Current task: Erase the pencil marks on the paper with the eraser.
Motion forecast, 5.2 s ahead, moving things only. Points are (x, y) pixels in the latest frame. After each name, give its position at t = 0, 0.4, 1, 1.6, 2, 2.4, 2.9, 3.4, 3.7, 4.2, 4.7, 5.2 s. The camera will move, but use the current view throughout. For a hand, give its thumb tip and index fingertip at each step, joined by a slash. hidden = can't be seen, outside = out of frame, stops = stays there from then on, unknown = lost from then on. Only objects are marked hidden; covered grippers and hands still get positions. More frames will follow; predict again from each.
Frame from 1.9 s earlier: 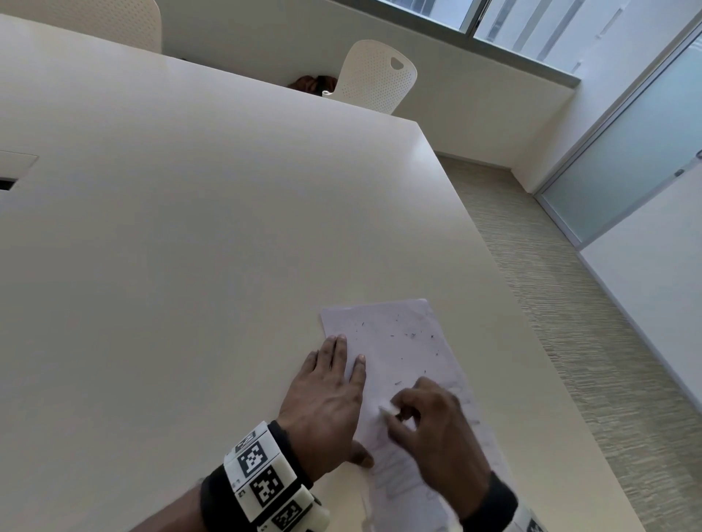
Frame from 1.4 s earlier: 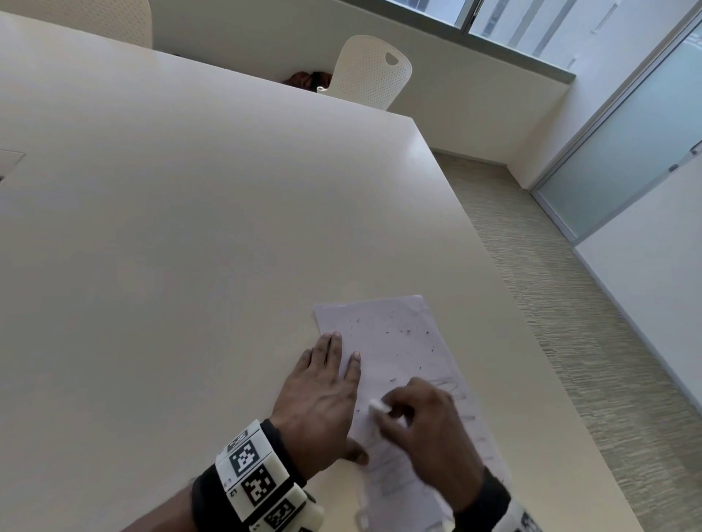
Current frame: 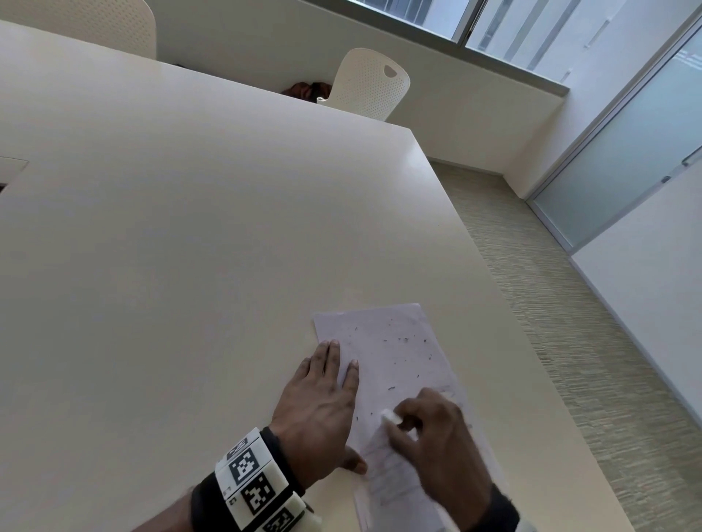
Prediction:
small white eraser: (391, 417) (405, 407) (414, 386) (395, 399) (420, 389) (442, 387) (437, 364) (449, 381) (449, 380) (449, 387) (452, 386) (458, 393)
right hand: (383, 425)/(397, 436) (398, 415)/(411, 425) (407, 387)/(420, 402) (392, 403)/(404, 414) (414, 392)/(428, 407) (438, 387)/(451, 405) (429, 368)/(441, 381) (442, 384)/(455, 397) (444, 382)/(456, 395) (444, 391)/(455, 402) (447, 388)/(458, 400) (453, 396)/(462, 408)

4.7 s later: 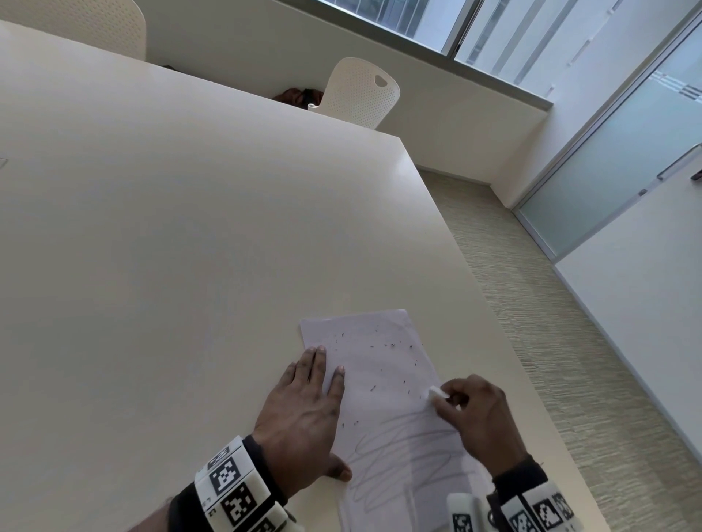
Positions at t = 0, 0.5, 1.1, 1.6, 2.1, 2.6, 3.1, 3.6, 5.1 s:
small white eraser: (438, 393) (443, 399) (444, 395) (448, 390) (437, 403) (445, 389) (396, 415) (393, 419) (375, 425)
right hand: (432, 394)/(443, 407) (438, 403)/(447, 414) (438, 397)/(446, 409) (441, 394)/(450, 405) (434, 406)/(442, 415) (433, 395)/(445, 407) (391, 423)/(403, 436) (391, 425)/(404, 436) (363, 438)/(371, 443)

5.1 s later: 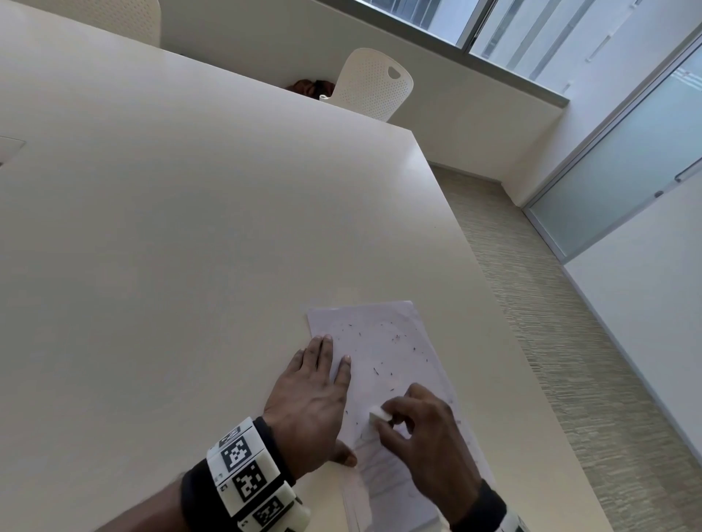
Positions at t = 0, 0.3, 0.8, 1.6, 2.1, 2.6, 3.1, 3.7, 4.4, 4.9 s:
small white eraser: (380, 414) (379, 412) (390, 418) (369, 440) (361, 453) (392, 430) (375, 448) (360, 460) (371, 453) (419, 420)
left hand: (364, 448)/(350, 342) (365, 448)/(351, 342) (365, 449)/(349, 340) (379, 507)/(351, 402) (388, 482)/(360, 381) (388, 485)/(360, 381) (389, 484)/(360, 380) (388, 482)/(359, 380) (390, 484)/(362, 379) (382, 461)/(368, 409)
right hand: (367, 425)/(376, 430) (365, 423)/(373, 429) (380, 425)/(389, 432) (361, 445)/(367, 447) (356, 452)/(363, 456) (382, 434)/(393, 445) (372, 451)/(381, 459) (354, 462)/(365, 470) (362, 456)/(371, 461) (414, 425)/(428, 438)

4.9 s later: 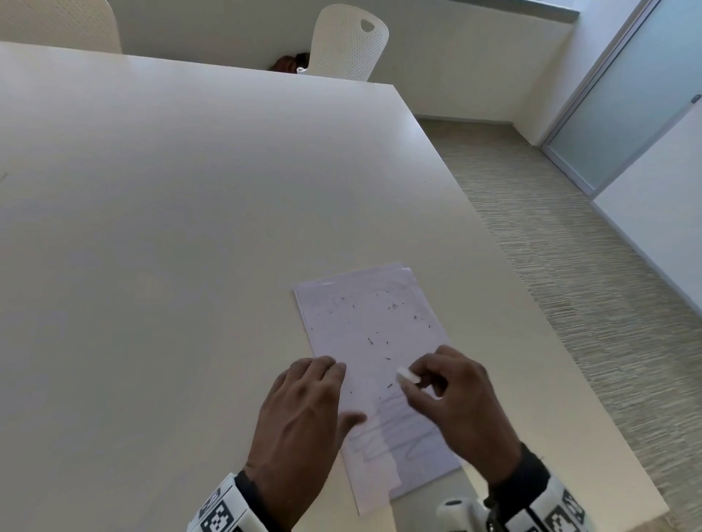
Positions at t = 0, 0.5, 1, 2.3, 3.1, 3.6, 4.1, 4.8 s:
small white eraser: (407, 375) (407, 387) (391, 401) (433, 362) (458, 360) (451, 358) (467, 357) (443, 359)
left hand: (373, 418)/(356, 371) (405, 423)/(387, 348) (405, 422)/(384, 338) stops
right hand: (403, 380)/(417, 391) (401, 393)/(410, 397) (385, 403)/(396, 412) (426, 365)/(440, 375) (447, 364)/(461, 376) (443, 360)/(458, 373) (456, 362)/(469, 371) (440, 357)/(455, 370)

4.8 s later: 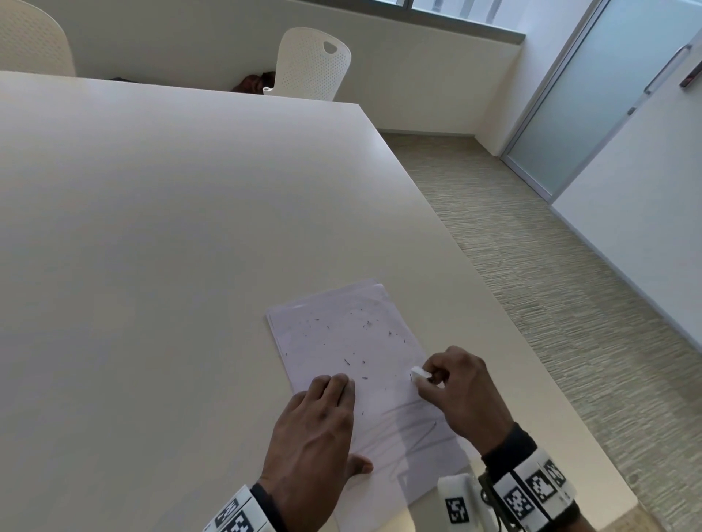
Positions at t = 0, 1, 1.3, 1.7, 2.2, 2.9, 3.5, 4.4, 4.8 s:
small white eraser: (420, 374) (381, 419) (390, 416) (406, 406) (404, 400) (408, 409) (428, 404) (434, 391) (421, 399)
left hand: (388, 447)/(360, 360) (382, 446)/(375, 365) stops
right hand: (417, 373)/(432, 385) (379, 425)/(396, 436) (385, 429)/(400, 436) (399, 417)/(415, 426) (395, 407)/(404, 414) (403, 414)/(417, 424) (425, 406)/(439, 419) (424, 397)/(437, 409) (409, 408)/(424, 419)

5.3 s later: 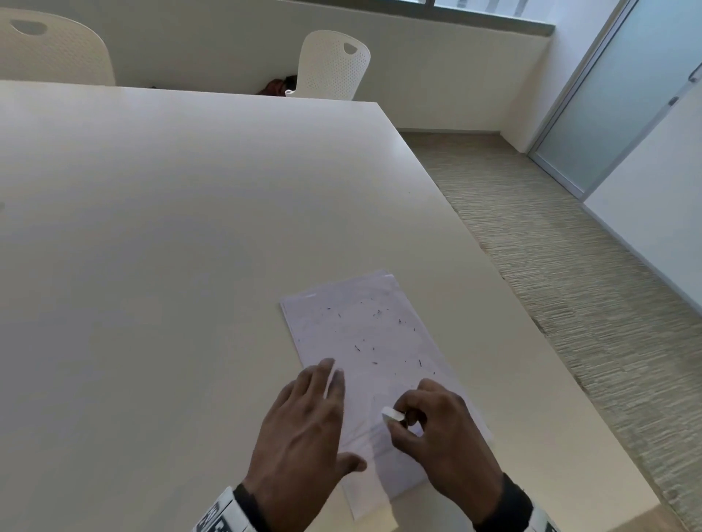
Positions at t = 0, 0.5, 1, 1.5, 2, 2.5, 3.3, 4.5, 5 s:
small white eraser: (393, 414) (376, 427) (385, 412) (361, 445) (367, 407) (353, 456) (359, 425) (385, 416) (373, 430)
left hand: (382, 445)/(349, 349) (376, 457)/(335, 356) (373, 465)/(331, 360) (371, 463)/(331, 359) (369, 464)/(330, 360) (369, 467)/(329, 361) stops
right hand: (386, 419)/(399, 428) (363, 437)/(381, 446) (375, 423)/(385, 429) (352, 445)/(362, 446) (359, 418)/(370, 423) (343, 463)/(349, 456) (349, 439)/(362, 442) (377, 424)/(386, 427) (368, 438)/(381, 443)

